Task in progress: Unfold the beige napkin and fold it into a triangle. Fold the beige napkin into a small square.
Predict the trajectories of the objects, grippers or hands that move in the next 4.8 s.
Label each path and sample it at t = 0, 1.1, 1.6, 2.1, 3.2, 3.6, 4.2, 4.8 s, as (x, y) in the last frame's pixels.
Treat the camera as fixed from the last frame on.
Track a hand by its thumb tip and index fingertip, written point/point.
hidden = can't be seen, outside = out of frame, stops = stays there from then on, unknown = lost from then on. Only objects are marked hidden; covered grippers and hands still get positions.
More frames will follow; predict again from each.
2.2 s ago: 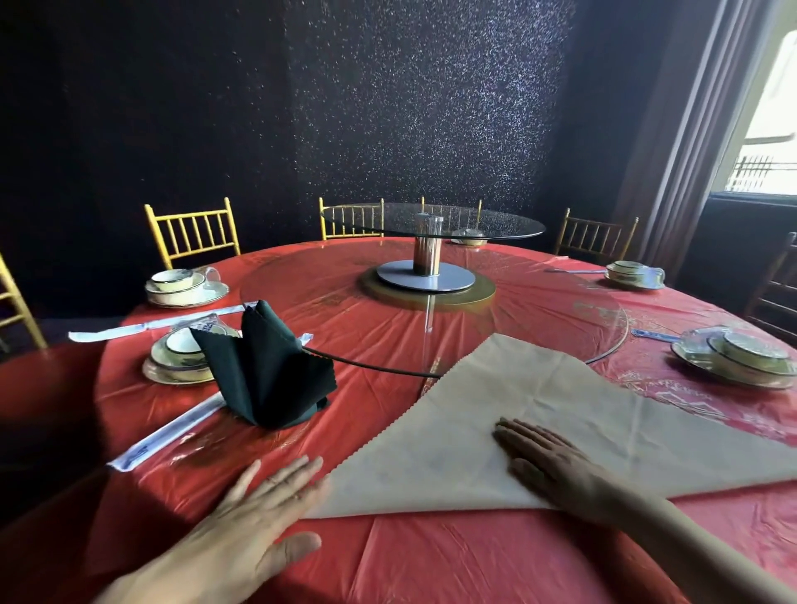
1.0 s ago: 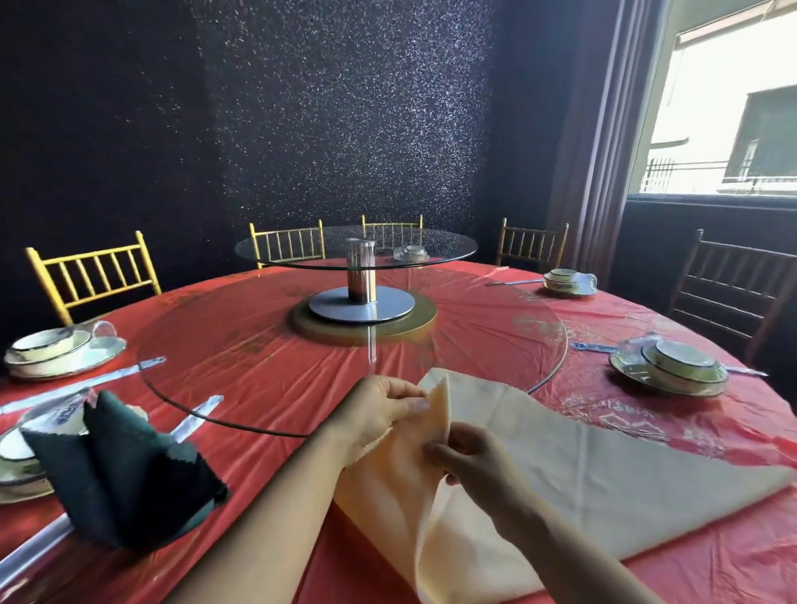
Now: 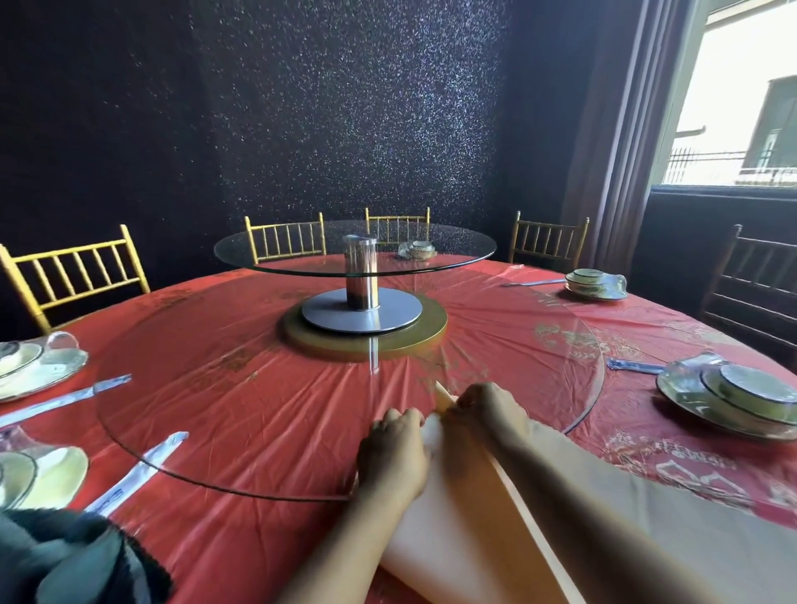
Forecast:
beige cloth napkin: (523, 517) (538, 531) outside outside outside stops
left hand: (428, 436)/(421, 413) (424, 481)/(400, 510) unknown
right hand: (450, 406)/(457, 403) (472, 382)/(484, 383) (421, 483)/(428, 464) (337, 530)/(348, 489) outside/(395, 603) outside/(403, 579) outside outside/(415, 576)

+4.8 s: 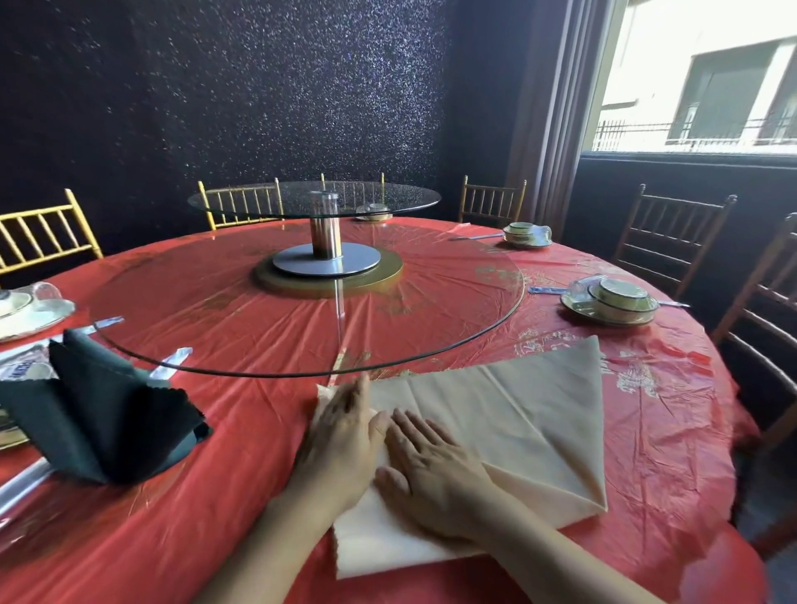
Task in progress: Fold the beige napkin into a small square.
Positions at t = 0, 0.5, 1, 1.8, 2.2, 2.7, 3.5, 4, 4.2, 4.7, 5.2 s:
beige cloth napkin: (463, 448) (463, 448) (463, 448) (463, 448) (463, 448) (463, 448) (463, 448) (463, 448) (463, 448) (468, 433) (425, 437)
left hand: (394, 403)/(365, 359) (449, 495)/(389, 463) (450, 565)/(411, 428) (446, 503)/(399, 507) (413, 424)/(364, 388) (387, 408)/(345, 369) (431, 522)/(388, 509) (430, 538)/(389, 517) (439, 543)/(397, 506) (380, 408)/(376, 404) (367, 434)/(366, 428)
right hand: (378, 469)/(383, 405) (463, 517)/(448, 428) (531, 446)/(534, 375) (427, 436)/(424, 424) (409, 456)/(402, 439) (413, 453)/(408, 445) (528, 444)/(547, 427) (499, 478)/(517, 456) (564, 395)/(595, 394) (576, 354)/(575, 353) (425, 429)/(423, 425)

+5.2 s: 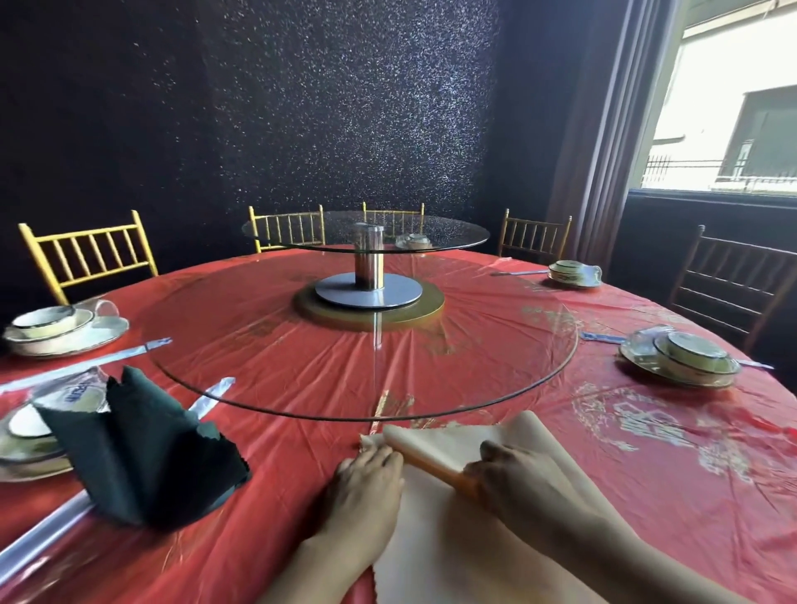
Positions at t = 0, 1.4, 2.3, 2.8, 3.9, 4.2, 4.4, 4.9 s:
left hand: (412, 495)/(411, 487) (404, 467)/(404, 433) (484, 480)/(466, 441) (497, 498)/(462, 436) (515, 518)/(504, 530) (527, 509)/(517, 447) (524, 507)/(516, 441) (517, 485)/(497, 512)
right hand: (476, 495)/(474, 490) (442, 477)/(433, 479) (472, 501)/(457, 496) (517, 529)/(538, 525) (519, 447)/(525, 405) (548, 546)/(573, 548) (595, 572)/(617, 507) (501, 436)/(517, 409)

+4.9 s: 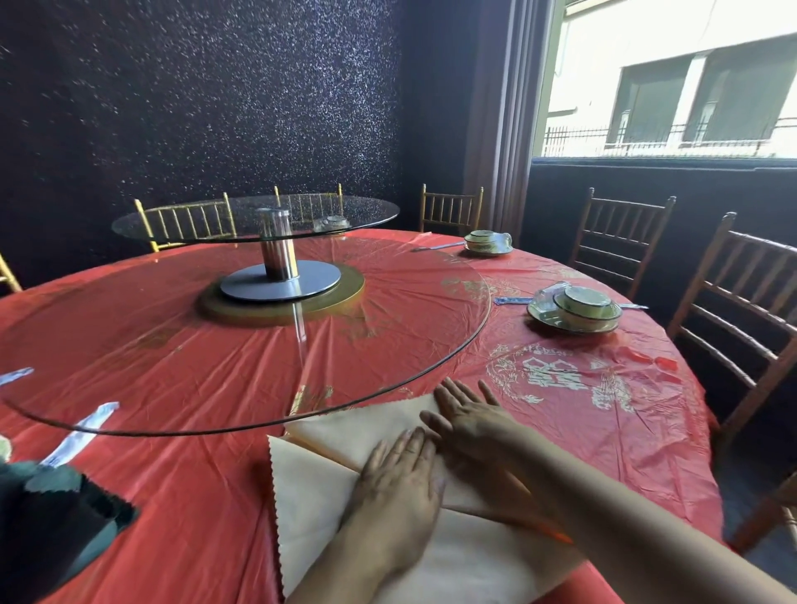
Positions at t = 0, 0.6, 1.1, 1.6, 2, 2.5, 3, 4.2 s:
beige cloth napkin: (408, 498) (408, 498) (411, 501) (411, 488) (408, 488) (407, 484) (406, 485) (368, 462)
left hand: (435, 457)/(423, 485) (440, 481)/(433, 417) (293, 440)/(300, 434) (287, 443)/(277, 437) (290, 440)/(281, 439) (300, 431)/(291, 442) (291, 431)/(289, 433) (257, 198)/(297, 232)
right hand: (421, 411)/(437, 381) (505, 520)/(519, 483) (356, 441)/(350, 441) (303, 440)/(314, 457) (297, 453)/(289, 448) (301, 453)/(286, 440) (302, 451)/(289, 441) (271, 239)/(309, 244)

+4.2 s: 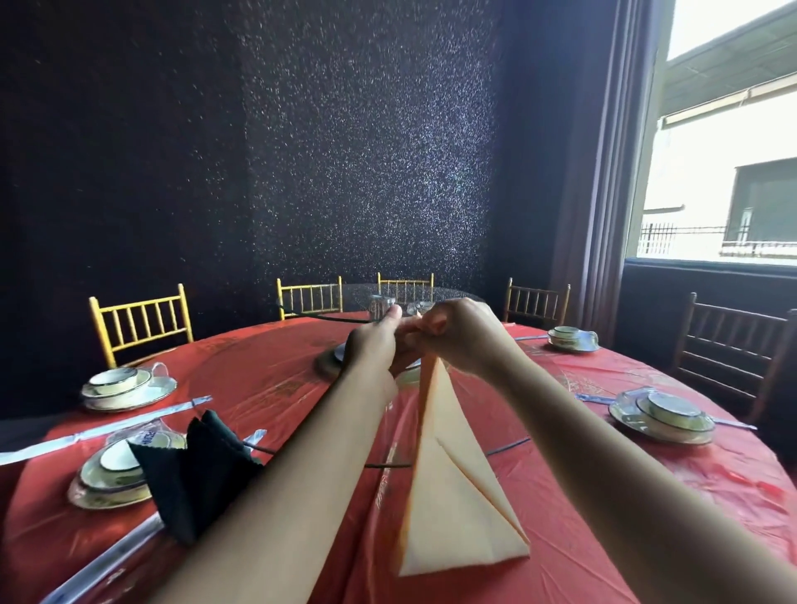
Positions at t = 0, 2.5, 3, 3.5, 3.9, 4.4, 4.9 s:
beige cloth napkin: (455, 492) hidden (444, 514) stops

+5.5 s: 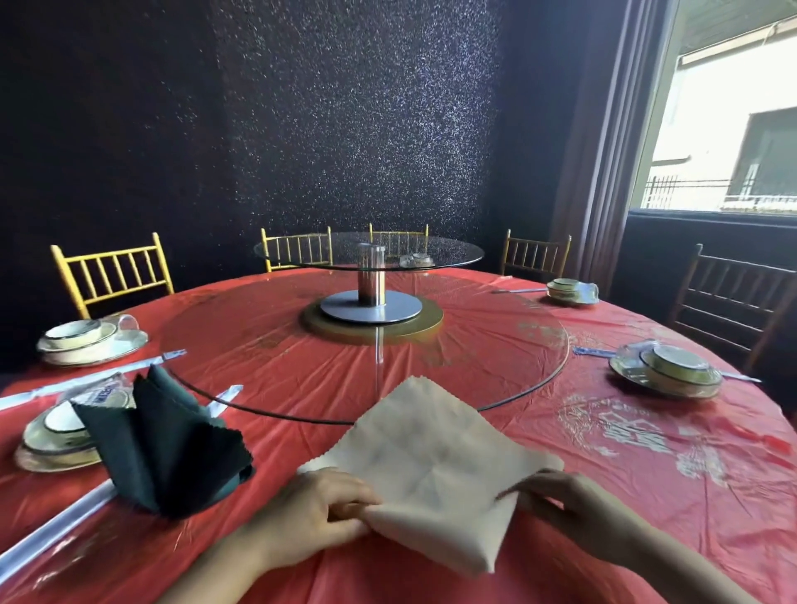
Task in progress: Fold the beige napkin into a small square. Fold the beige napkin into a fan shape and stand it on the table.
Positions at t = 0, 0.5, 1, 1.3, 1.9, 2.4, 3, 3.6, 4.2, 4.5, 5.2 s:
beige cloth napkin: (430, 473) (427, 438) (424, 435) (439, 458) (460, 514) (459, 523) stops
left hand: (380, 527)/(389, 501) (374, 414)/(363, 426) (372, 413)/(352, 410) (376, 435)/(372, 434) (396, 471)/(398, 461) (456, 531)/(443, 468) (373, 590)/(340, 531) (479, 487)/(476, 443) (483, 514)/(474, 463) (503, 533)/(475, 463) (501, 536)/(511, 493)
right hand: (514, 490)/(501, 494) (484, 408)/(485, 409) (475, 401)/(490, 421) (488, 420)/(500, 436) (509, 463)/(533, 475) (439, 482)/(416, 429) (434, 492)/(418, 439) (463, 451)/(461, 426) (565, 511)/(551, 444) (516, 469)/(537, 471) (559, 512)/(575, 475)

